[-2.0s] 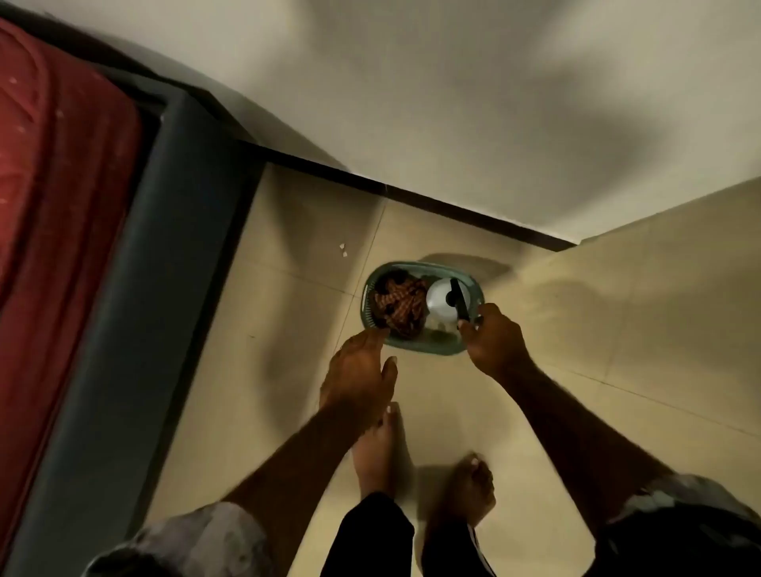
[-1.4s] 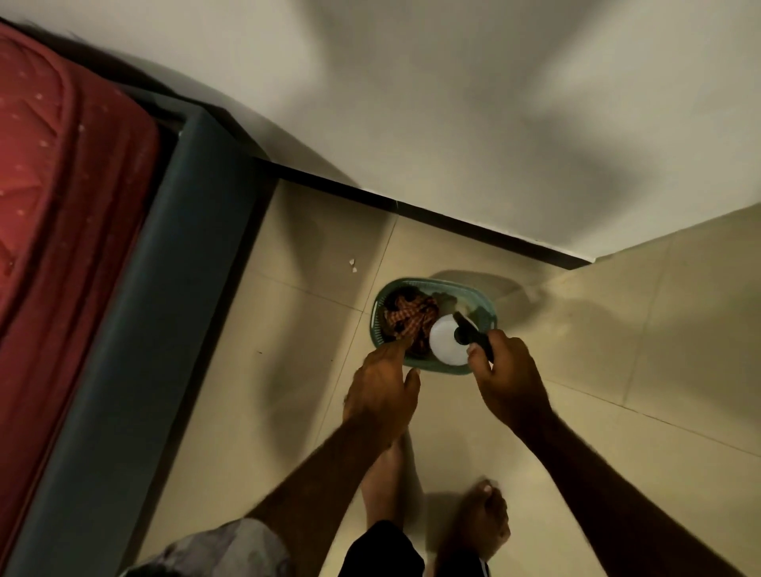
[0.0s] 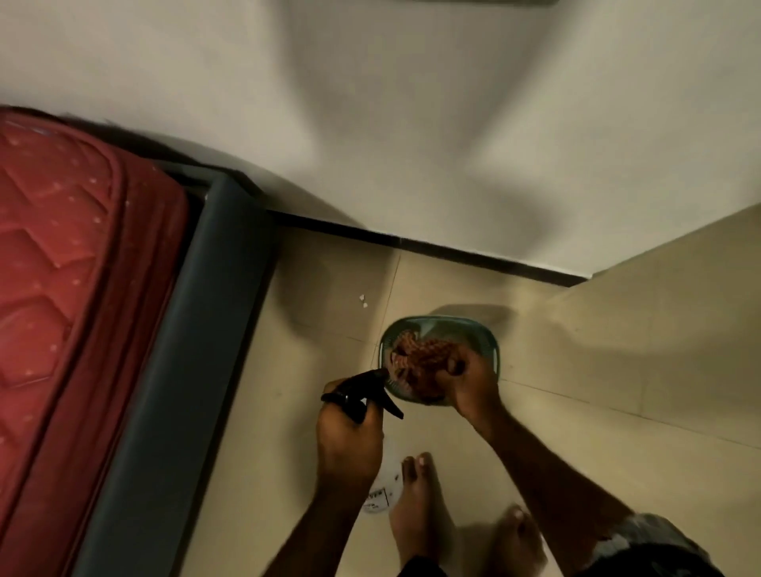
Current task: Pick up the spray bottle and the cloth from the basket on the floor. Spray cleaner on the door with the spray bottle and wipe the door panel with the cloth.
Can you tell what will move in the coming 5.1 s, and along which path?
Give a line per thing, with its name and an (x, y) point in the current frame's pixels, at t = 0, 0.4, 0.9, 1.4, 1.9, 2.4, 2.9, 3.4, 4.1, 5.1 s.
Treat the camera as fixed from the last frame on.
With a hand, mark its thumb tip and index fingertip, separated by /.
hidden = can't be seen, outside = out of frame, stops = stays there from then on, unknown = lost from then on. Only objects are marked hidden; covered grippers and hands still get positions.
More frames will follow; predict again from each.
white spray bottle with black trigger: (373, 452) (436, 484) hidden hidden hidden hidden hidden hidden hidden hidden
red checked cloth: (420, 364) (542, 389) hidden hidden hidden hidden hidden hidden hidden hidden
left hand: (370, 397)/(370, 379) (450, 418)/(459, 436) unknown
right hand: (436, 378)/(442, 360) (590, 394)/(543, 377) unknown

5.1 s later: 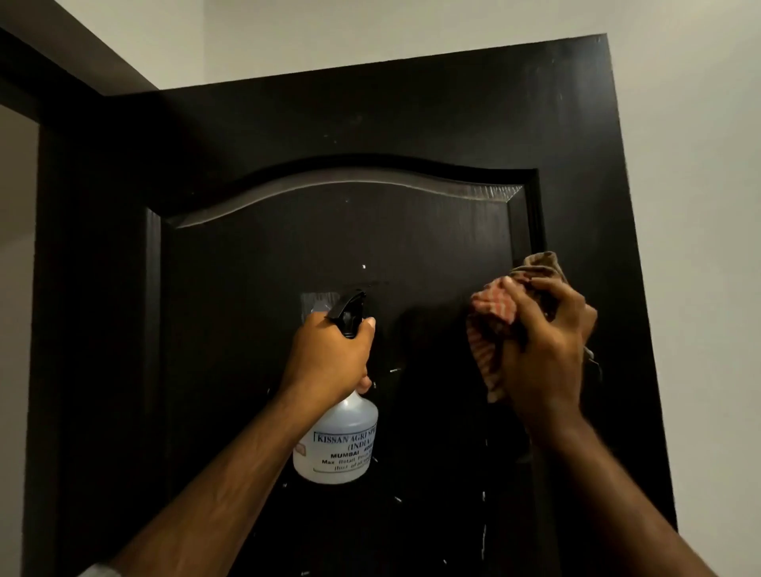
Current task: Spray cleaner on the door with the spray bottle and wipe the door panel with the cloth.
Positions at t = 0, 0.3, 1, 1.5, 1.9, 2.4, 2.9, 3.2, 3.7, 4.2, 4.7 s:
white spray bottle with black trigger: (339, 410) (317, 375) (266, 452) (217, 477) (201, 535) outside outside outside outside outside outside
red checked cloth: (509, 312) (392, 372) (347, 434) (337, 376) (304, 433) (255, 522) (267, 392) outside (340, 419) (362, 482) outside
left hand: (369, 317)/(366, 349) (355, 283)/(347, 313) (311, 349)/(304, 374) (269, 375)/(263, 400) (263, 420)/(250, 456) (195, 475)/(185, 519) (182, 472)/(178, 502) (187, 494)/(184, 516) (230, 483)/(228, 508) (283, 484)/(283, 503) (342, 482)/(344, 496)
right hand: (497, 322)/(509, 284) (380, 388)/(375, 362) (331, 468)/(326, 443) (328, 390)/(334, 362) (300, 447)/(293, 418) (241, 549)/(227, 530) (262, 403)/(258, 378) outside (340, 425)/(331, 397) (360, 495)/(352, 460) outside

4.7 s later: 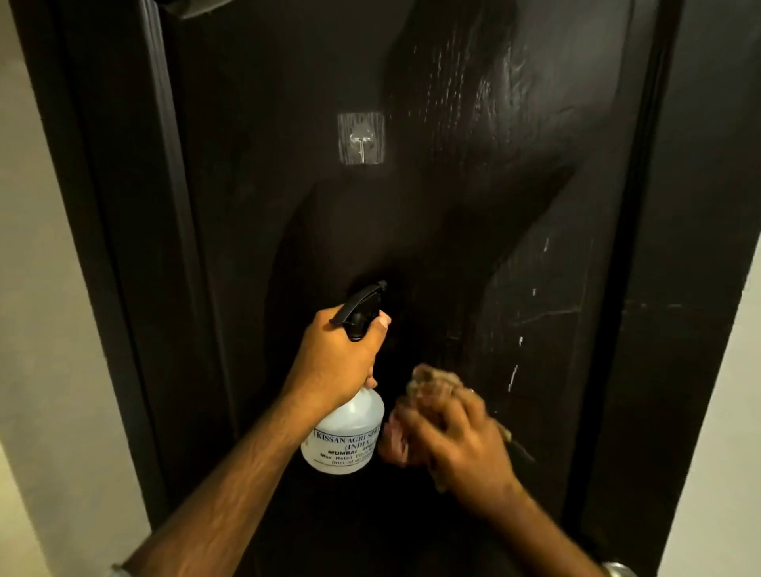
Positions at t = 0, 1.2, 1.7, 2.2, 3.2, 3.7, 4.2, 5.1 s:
white spray bottle with black trigger: (346, 402) (437, 411) (404, 398) (412, 414) (419, 399) (456, 379) (468, 287) (502, 389)
red checked cloth: (423, 410) (509, 396) (481, 326) (542, 337) (642, 269) (598, 369) (571, 86) (653, 290)
left hand: (383, 315)/(385, 328) (492, 328)/(485, 343) (440, 309)/(434, 342) (463, 328)/(461, 341) (469, 311)/(468, 324) (495, 293)/(498, 302) (512, 183)/(505, 211) (550, 300)/(550, 313)
right hand: (418, 432)/(406, 407) (495, 424)/(492, 386) (465, 340)/(467, 314) (537, 340)/(552, 304) (663, 267)/(680, 234) (575, 383)/(608, 343) (588, 87)/(604, 28) (670, 287)/(680, 257)

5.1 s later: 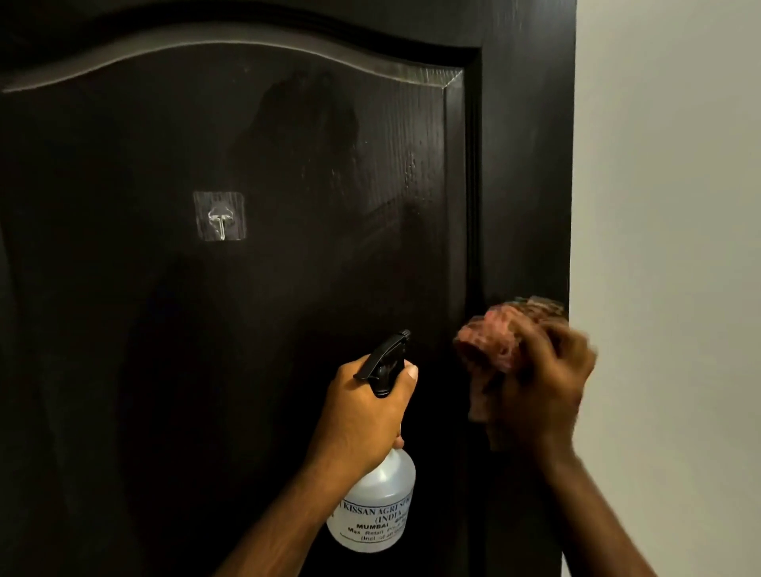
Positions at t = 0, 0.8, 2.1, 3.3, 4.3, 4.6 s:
white spray bottle with black trigger: (375, 464) (257, 554) outside outside outside outside
red checked cloth: (499, 345) (409, 437) (218, 556) (440, 499) outside outside
left hand: (413, 365)/(415, 378) (304, 442)/(303, 461) (90, 560)/(96, 560) (266, 572)/outside outside outside
right hand: (510, 342)/(515, 314) (408, 438)/(421, 406) (238, 556)/(212, 526) (443, 507)/(442, 467) outside outside

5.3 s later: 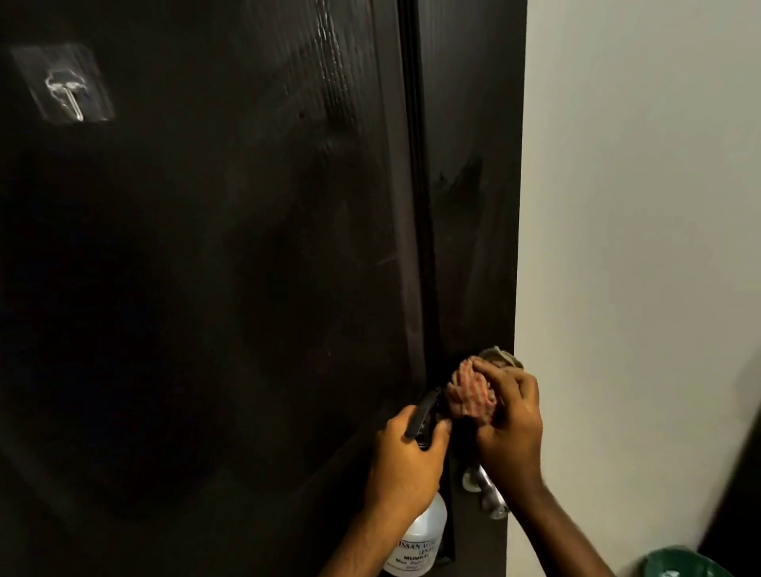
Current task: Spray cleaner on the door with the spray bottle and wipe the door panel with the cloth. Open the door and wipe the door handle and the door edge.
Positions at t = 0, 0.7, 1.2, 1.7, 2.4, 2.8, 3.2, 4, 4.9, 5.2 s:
white spray bottle with black trigger: (417, 506) (363, 520) (363, 522) (361, 530) outside (351, 575) (388, 570) (369, 576) (403, 563) (403, 574)
red checked cloth: (476, 387) (454, 472) (453, 376) (435, 444) (468, 477) (483, 473) (486, 478) (517, 495) (519, 492) (552, 501)
left hand: (446, 418)/(444, 428) (383, 438)/(386, 447) (377, 446)/(382, 449) (384, 437)/(388, 447) (365, 483)/(368, 485) (377, 476)/(381, 477) (412, 476)/(417, 485) (393, 478)/(398, 482) (426, 489)/(431, 488) (429, 493)/(434, 495)
right hand: (472, 411)/(479, 365) (446, 474)/(439, 462) (427, 396)/(461, 355) (438, 459)/(442, 424) (464, 487)/(489, 449) (499, 472)/(518, 458) (487, 493)/(492, 464) (500, 476)/(460, 482) (497, 482)/(485, 479) (513, 515)/(516, 501)

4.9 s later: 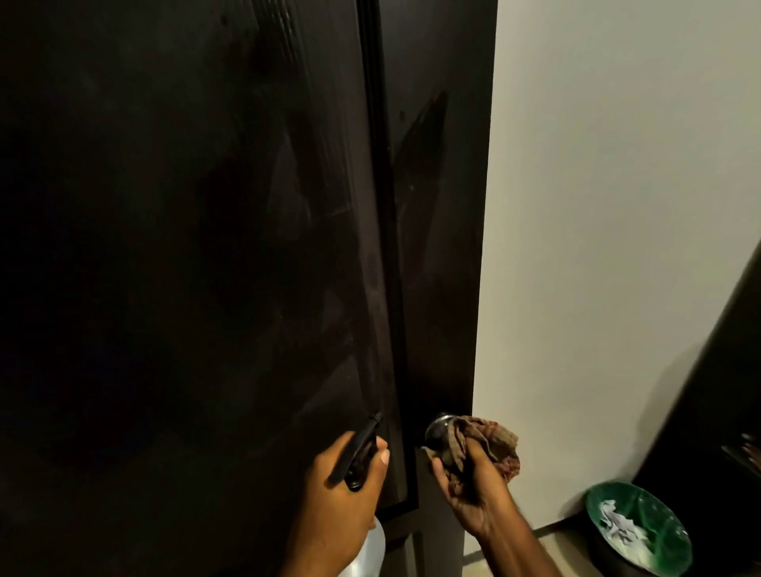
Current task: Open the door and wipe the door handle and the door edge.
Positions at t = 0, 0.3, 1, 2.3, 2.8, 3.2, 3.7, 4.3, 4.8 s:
white spray bottle with black trigger: (360, 523) (360, 534) (414, 512) outside outside outside hidden hidden hidden
red checked cloth: (479, 446) (509, 453) (502, 428) (465, 483) outside outside outside outside hidden
dark brown panelled door: (220, 274) (220, 274) (220, 274) (253, 312) (218, 464) outside outside hidden hidden
left hand: (385, 451)/(390, 449) (388, 454)/(393, 456) (439, 459)/(443, 455) (392, 510)/(402, 508) outside outside unknown
right hand: (459, 438)/(447, 435) (473, 467)/(476, 454) (483, 438)/(500, 424) (468, 475)/(456, 484) outside outside outside outside unknown

